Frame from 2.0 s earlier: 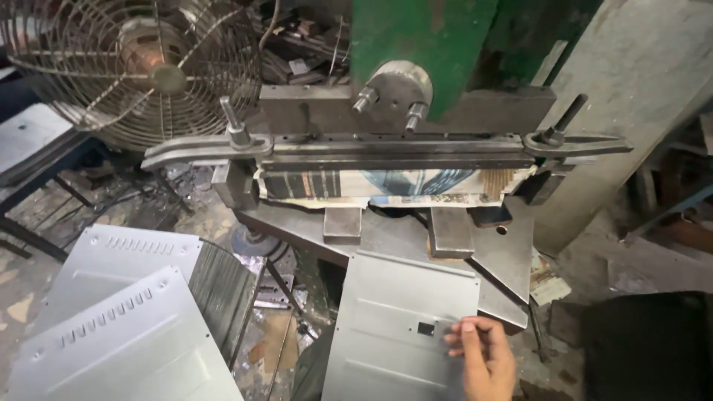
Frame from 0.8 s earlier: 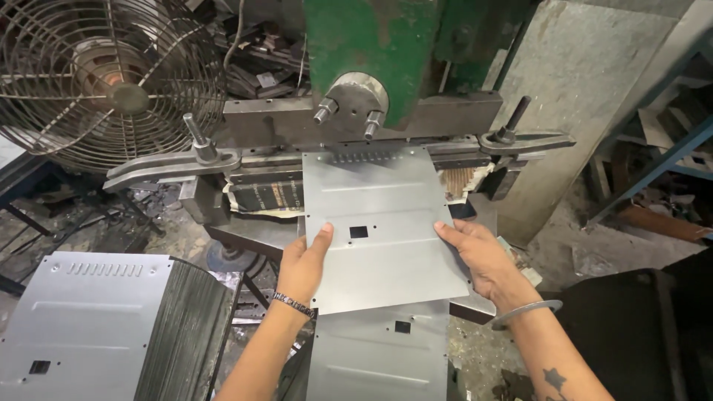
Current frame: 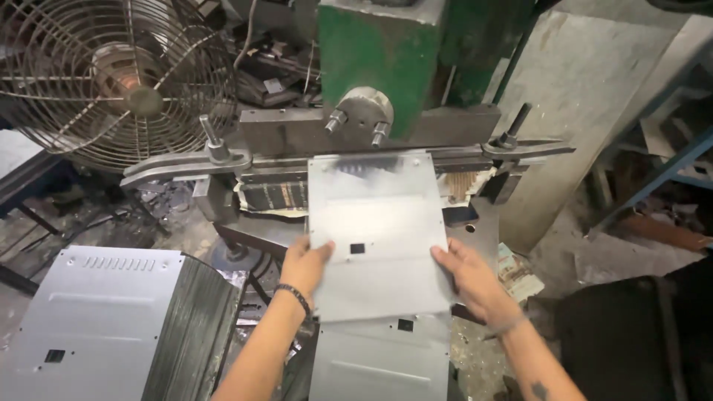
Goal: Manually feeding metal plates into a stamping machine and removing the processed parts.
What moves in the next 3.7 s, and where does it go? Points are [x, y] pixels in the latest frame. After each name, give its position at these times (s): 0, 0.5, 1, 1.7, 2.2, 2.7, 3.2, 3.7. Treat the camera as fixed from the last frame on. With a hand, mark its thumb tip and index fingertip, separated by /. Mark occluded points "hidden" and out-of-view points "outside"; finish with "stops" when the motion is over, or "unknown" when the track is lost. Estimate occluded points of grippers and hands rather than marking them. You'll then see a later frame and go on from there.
grey louvered metal plate: [378, 236] [322, 331] [382, 234] [385, 224] [384, 223] [378, 238] [382, 339] [381, 334]
left hand: [325, 239]/[328, 238] [391, 279]/[347, 283] [321, 234]/[317, 244] [324, 216]/[334, 217] [322, 215]/[330, 217] [322, 242]/[321, 233] [326, 330]/[315, 328] [331, 323]/[321, 330]
right hand: [437, 253]/[429, 251] [394, 306]/[380, 313] [441, 234]/[425, 237] [441, 220]/[429, 226] [438, 219]/[426, 223] [433, 240]/[429, 236] [430, 358]/[460, 342] [439, 350]/[452, 346]

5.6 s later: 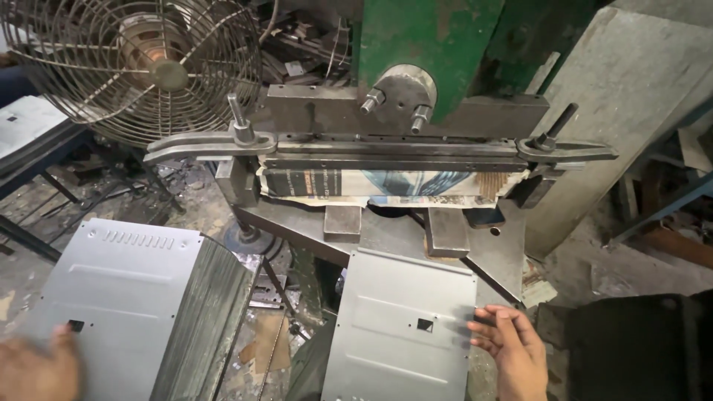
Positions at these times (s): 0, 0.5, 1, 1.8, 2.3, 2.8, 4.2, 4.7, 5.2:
grey louvered metal plate: hidden [117, 304] [148, 307] [395, 232] [421, 222] [425, 222] [406, 256] [431, 220] [427, 225]
right hand: [503, 313]/[489, 311] [312, 333]/[301, 337] [326, 328]/[313, 331] [458, 234]/[443, 232] [475, 219]/[466, 222] [476, 218]/[468, 221] [450, 265]/[434, 259] [482, 231]/[464, 236] [477, 235]/[462, 237]

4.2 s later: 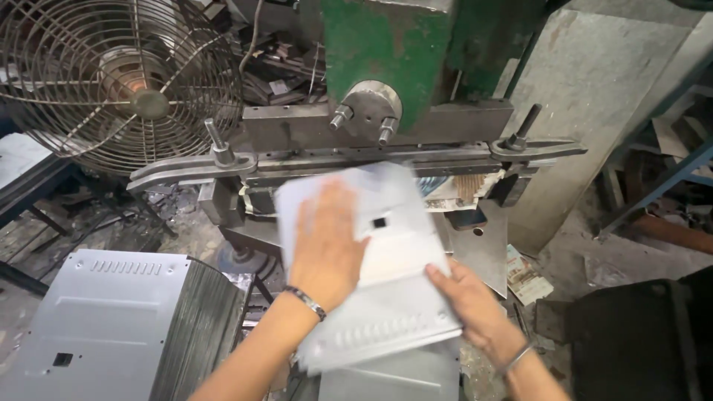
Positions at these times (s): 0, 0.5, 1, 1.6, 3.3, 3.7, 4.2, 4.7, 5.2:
grey louvered metal plate: [368, 265] [394, 228] [392, 234] [386, 325] [391, 352] stops
grey louvered metal plate: [98, 336] [98, 336] [98, 336] [98, 336] [187, 330] [383, 239] [393, 233] [393, 238] [379, 291]
left hand: [372, 243]/[356, 204] [336, 221]/[332, 216] [336, 224]/[337, 220] [332, 317]/[305, 293] [149, 374]/[146, 362] [327, 236]/[333, 247] [338, 228]/[349, 230] [340, 234]/[350, 237] [289, 228]/[301, 265]
right hand: [424, 270]/[411, 265] [453, 235]/[438, 240] [449, 238]/[436, 242] [443, 335]/[473, 316] [452, 304]/[448, 289] [446, 230]/[442, 234] [452, 223]/[450, 229] [452, 227]/[451, 231] [480, 255]/[447, 263]

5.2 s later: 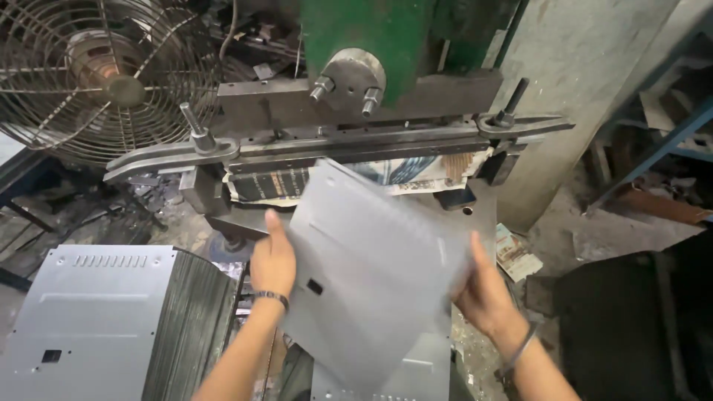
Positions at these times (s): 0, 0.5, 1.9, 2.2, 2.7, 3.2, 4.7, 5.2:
grey louvered metal plate: [368, 273] [335, 316] [384, 211] [379, 219] [385, 309] [378, 328] [380, 338] [380, 338]
grey louvered metal plate: [88, 333] [88, 333] [88, 333] [88, 333] [88, 333] [88, 333] [183, 323] [369, 221]
left hand: [276, 215]/[291, 251] [372, 250]/[354, 234] [318, 199]/[325, 212] [319, 207]/[323, 206] [328, 290]/[297, 266] [320, 312]/[321, 323] outside/[135, 399] [323, 228]/[334, 236]
right hand: [468, 234]/[436, 243] [379, 290]/[367, 288] [444, 200]/[436, 204] [446, 207]/[440, 210] [442, 303]/[494, 281] [425, 296]/[445, 299] [384, 293]/[364, 301] [430, 205]/[422, 210]

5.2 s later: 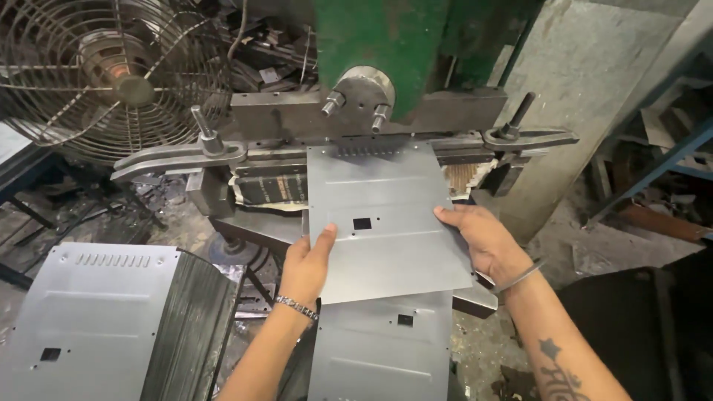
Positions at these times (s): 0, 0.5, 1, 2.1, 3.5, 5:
grey louvered metal plate: [383, 221] [386, 220] [386, 222] [323, 328] [390, 218] hidden
left hand: [331, 229]/[340, 237] [332, 226]/[343, 231] [331, 228]/[343, 234] [387, 257]/[351, 267] [335, 214]/[332, 207] [207, 262]/[213, 254]
right hand: [437, 210]/[428, 215] [439, 211]/[431, 217] [437, 214]/[431, 220] [373, 310]/[360, 310] [441, 203]/[429, 211] [466, 318]/[476, 305]

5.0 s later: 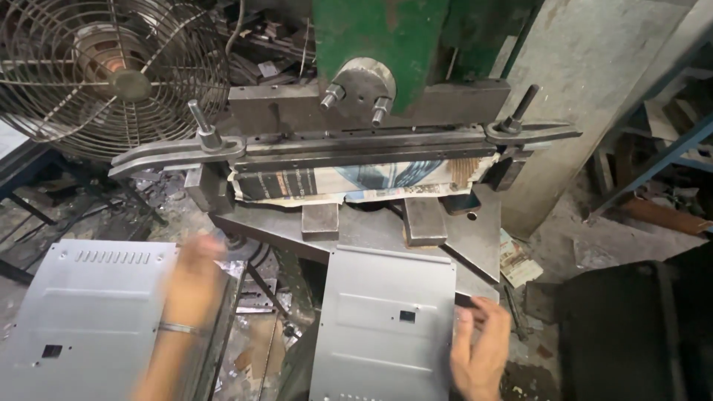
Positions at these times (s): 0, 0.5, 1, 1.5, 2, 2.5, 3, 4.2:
grey louvered metal plate: [89, 327] [185, 293] [283, 257] [383, 221] [388, 217] [389, 224] [374, 292] [387, 223]
right hand: [466, 314]/[475, 301] [480, 313]/[484, 300] [436, 287]/[417, 286] [433, 204]/[424, 213] [436, 201]/[429, 210] [441, 205]/[430, 210] [473, 268]/[419, 274] [445, 206]/[428, 212]

